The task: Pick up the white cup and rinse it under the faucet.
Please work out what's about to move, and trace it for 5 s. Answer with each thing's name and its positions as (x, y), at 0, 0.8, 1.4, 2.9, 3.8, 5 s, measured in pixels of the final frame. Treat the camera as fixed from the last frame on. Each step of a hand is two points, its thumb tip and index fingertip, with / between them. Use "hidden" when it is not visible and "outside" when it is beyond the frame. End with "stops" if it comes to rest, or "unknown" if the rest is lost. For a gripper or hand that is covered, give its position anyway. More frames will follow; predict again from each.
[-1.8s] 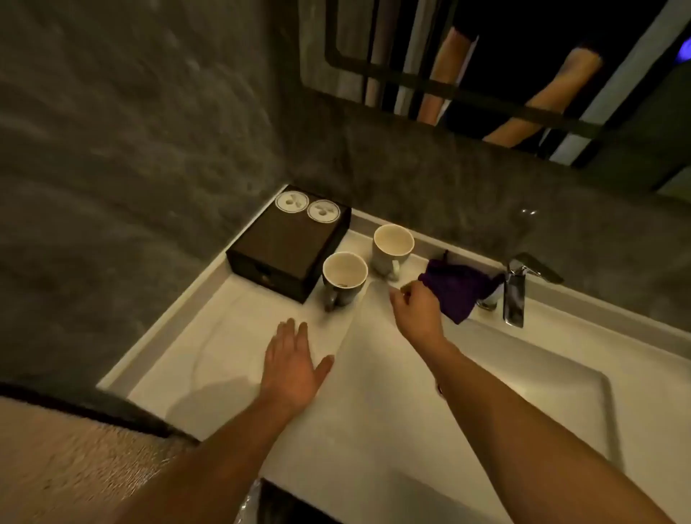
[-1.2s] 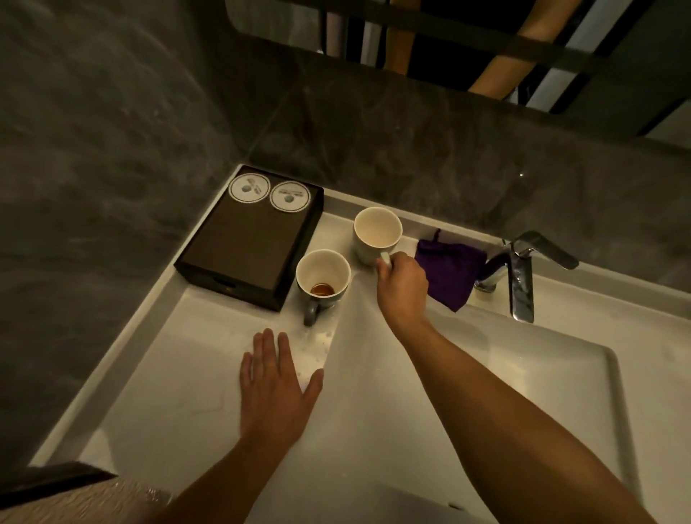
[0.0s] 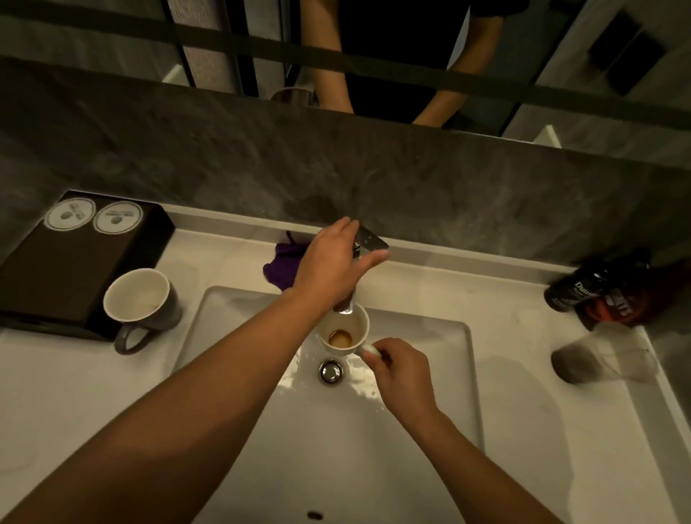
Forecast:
white cup: (343, 330) (340, 332) (343, 335) (344, 353) (350, 342) (342, 349)
left hand: (387, 249)/(354, 218) (350, 363)/(338, 306) (353, 363)/(340, 312) (341, 322)/(339, 315) (329, 312)/(338, 308) (339, 316)/(346, 324)
right hand: (365, 349)/(376, 364) (364, 351)/(371, 359) (371, 352)/(375, 356) (375, 327)/(365, 346) (376, 339)/(361, 350) (369, 323)/(362, 341)

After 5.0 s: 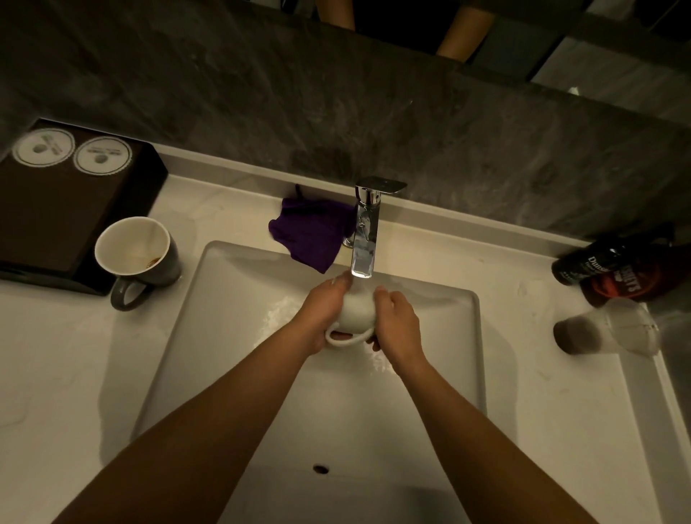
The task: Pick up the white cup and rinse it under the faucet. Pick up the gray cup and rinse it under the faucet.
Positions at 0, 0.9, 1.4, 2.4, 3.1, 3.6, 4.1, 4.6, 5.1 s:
white cup: (355, 313) (349, 316) (347, 329) (273, 301) (215, 203) stops
gray cup: (138, 254) (138, 254) (138, 254) (138, 254) (138, 254) (138, 254) (143, 249) (201, 276) (343, 307)
left hand: (351, 279)/(357, 288) (336, 278)/(342, 297) (340, 277)/(338, 303) (245, 302)/(249, 290) (131, 329)/(83, 315) (129, 328)/(83, 314) (120, 328)/(81, 313) (190, 318)/(155, 281) (343, 338)/(340, 286)
right hand: (383, 287)/(374, 306) (387, 288)/(349, 325) (382, 299)/(370, 313) (302, 318)/(306, 325) (244, 227)/(248, 236) (226, 254)/(241, 251) (127, 292)/(146, 289) (238, 297)/(238, 292) (373, 338)/(371, 333)

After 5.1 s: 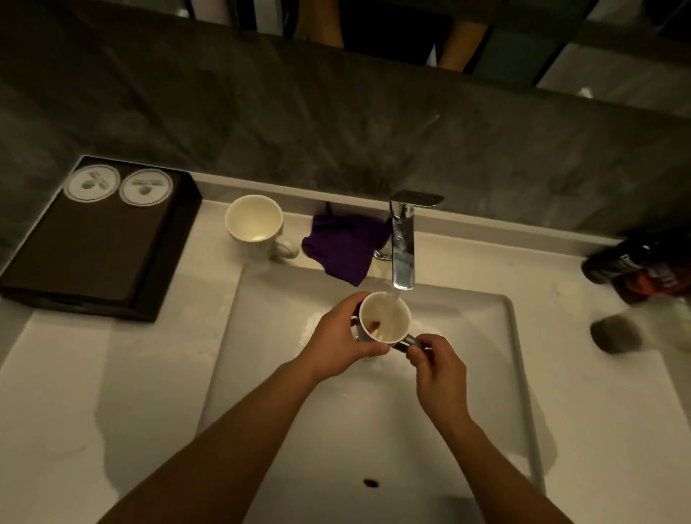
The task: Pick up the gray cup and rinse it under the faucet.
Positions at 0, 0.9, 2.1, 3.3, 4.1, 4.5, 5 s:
gray cup: (383, 320) (393, 324) (396, 318) (402, 320) (395, 327) (393, 329) (389, 332)
left hand: (388, 350)/(381, 299) (408, 349)/(378, 302) (386, 290)/(384, 286) (387, 283)/(398, 281) (394, 295)/(392, 290) (388, 291)/(391, 305) (377, 289)/(377, 305)
right hand: (414, 348)/(412, 343) (431, 336)/(427, 336) (420, 292)/(410, 316) (421, 309)/(402, 325) (417, 302)/(405, 329) (414, 309)/(403, 323) (423, 299)/(401, 326)

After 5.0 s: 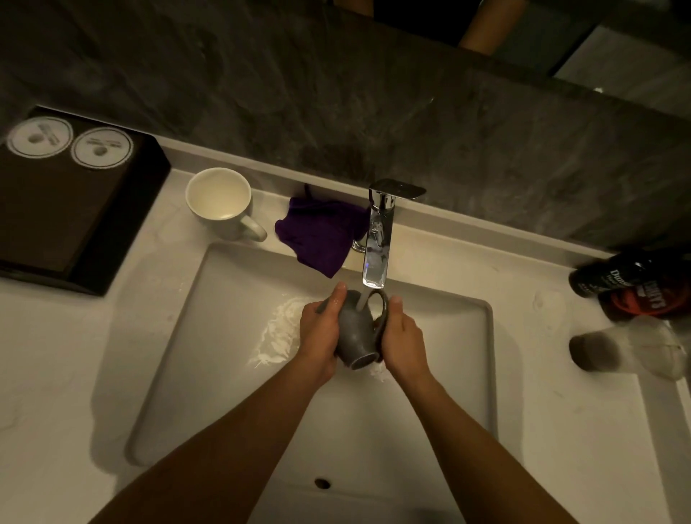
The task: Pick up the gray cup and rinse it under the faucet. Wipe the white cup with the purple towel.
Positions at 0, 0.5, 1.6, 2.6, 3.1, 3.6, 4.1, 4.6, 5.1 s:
gray cup: (356, 330) (349, 352) (233, 301) (139, 254) stops
purple towel: (321, 232) (321, 232) (321, 232) (321, 232) (321, 232) (321, 232) (315, 224) (318, 224) (300, 244)
chrome faucet lever: (397, 188) (397, 188) (397, 188) (397, 188) (393, 192) (403, 202) stops
left hand: (348, 282)/(349, 299) (334, 295)/(343, 321) (156, 328)/(161, 330) (135, 344)/(66, 319) (134, 344)/(66, 322) (111, 329)/(39, 307) (233, 241)/(207, 160) (236, 231)/(223, 172) (237, 223)/(212, 154)
right hand: (396, 298)/(371, 324) (386, 328)/(374, 347) (272, 329)/(273, 324) (187, 279)/(208, 256) (367, 245)/(394, 199) (318, 268)/(327, 222) (300, 239)/(307, 209) (292, 243)/(300, 219) (309, 231)/(296, 213)

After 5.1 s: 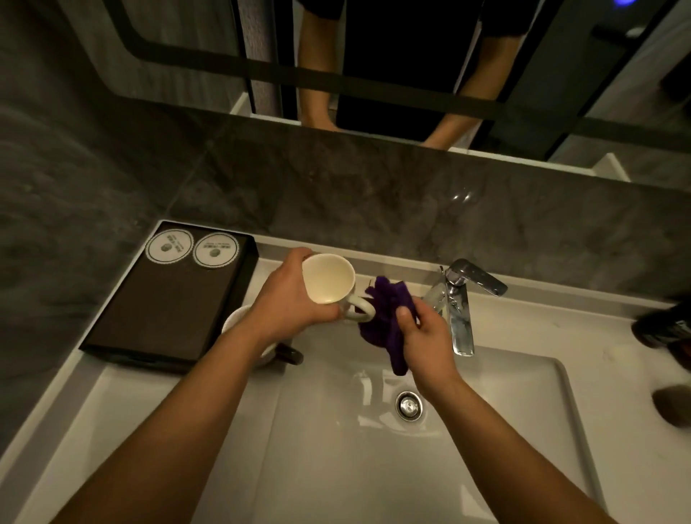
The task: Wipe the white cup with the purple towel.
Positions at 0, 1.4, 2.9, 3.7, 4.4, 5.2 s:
white cup: (329, 284) (455, 465) (382, 472) (407, 462) (430, 466) (466, 480)
purple towel: (389, 319) (512, 460) (440, 512) (475, 506) (490, 473) (522, 475)
left hand: (346, 308)/(319, 252) (484, 477)/(425, 404) (364, 445)/(371, 448) (363, 416)/(364, 423) (395, 419)/(385, 420) (434, 461)/(420, 419)
right hand: (400, 308)/(389, 294) (493, 426)/(482, 430) outside/(402, 481) (464, 507)/(436, 482) (483, 460)/(451, 461) (522, 457)/(478, 444)

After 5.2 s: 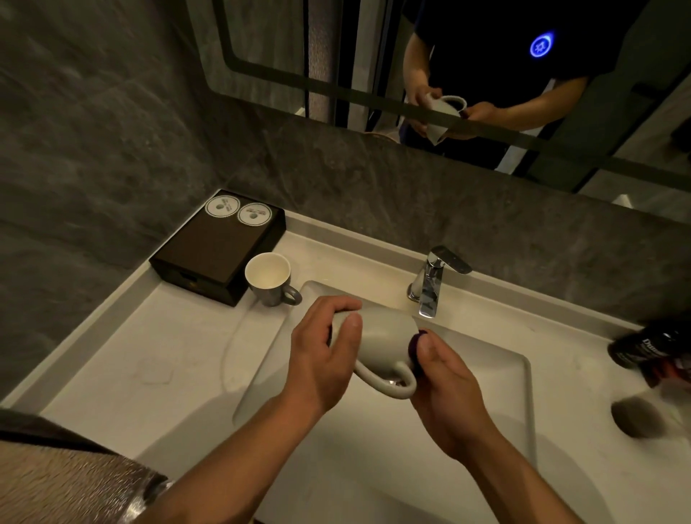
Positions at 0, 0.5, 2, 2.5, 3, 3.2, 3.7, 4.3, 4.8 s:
white cup: (379, 345) (374, 352) (370, 353) (368, 354) (373, 398) (368, 399) (334, 357) (332, 341) (337, 349)
purple towel: (416, 347) (406, 354) (407, 347) (405, 353) (396, 356) (409, 353) (367, 350) stops
left hand: (355, 318)/(359, 307) (348, 316)/(354, 320) (336, 316)/(347, 311) (355, 335)/(347, 328) (388, 368)/(393, 377) (380, 367)/(390, 378) (324, 321)/(349, 327) (342, 319)/(351, 320) (333, 322)/(353, 325)
right hand: (419, 338)/(395, 330) (406, 341)/(384, 352) (405, 342)/(383, 361) (403, 343)/(382, 352) (386, 337)/(385, 361) (402, 325)/(396, 346) (374, 370)/(360, 353) (354, 360)/(367, 313) (367, 347)/(372, 305)

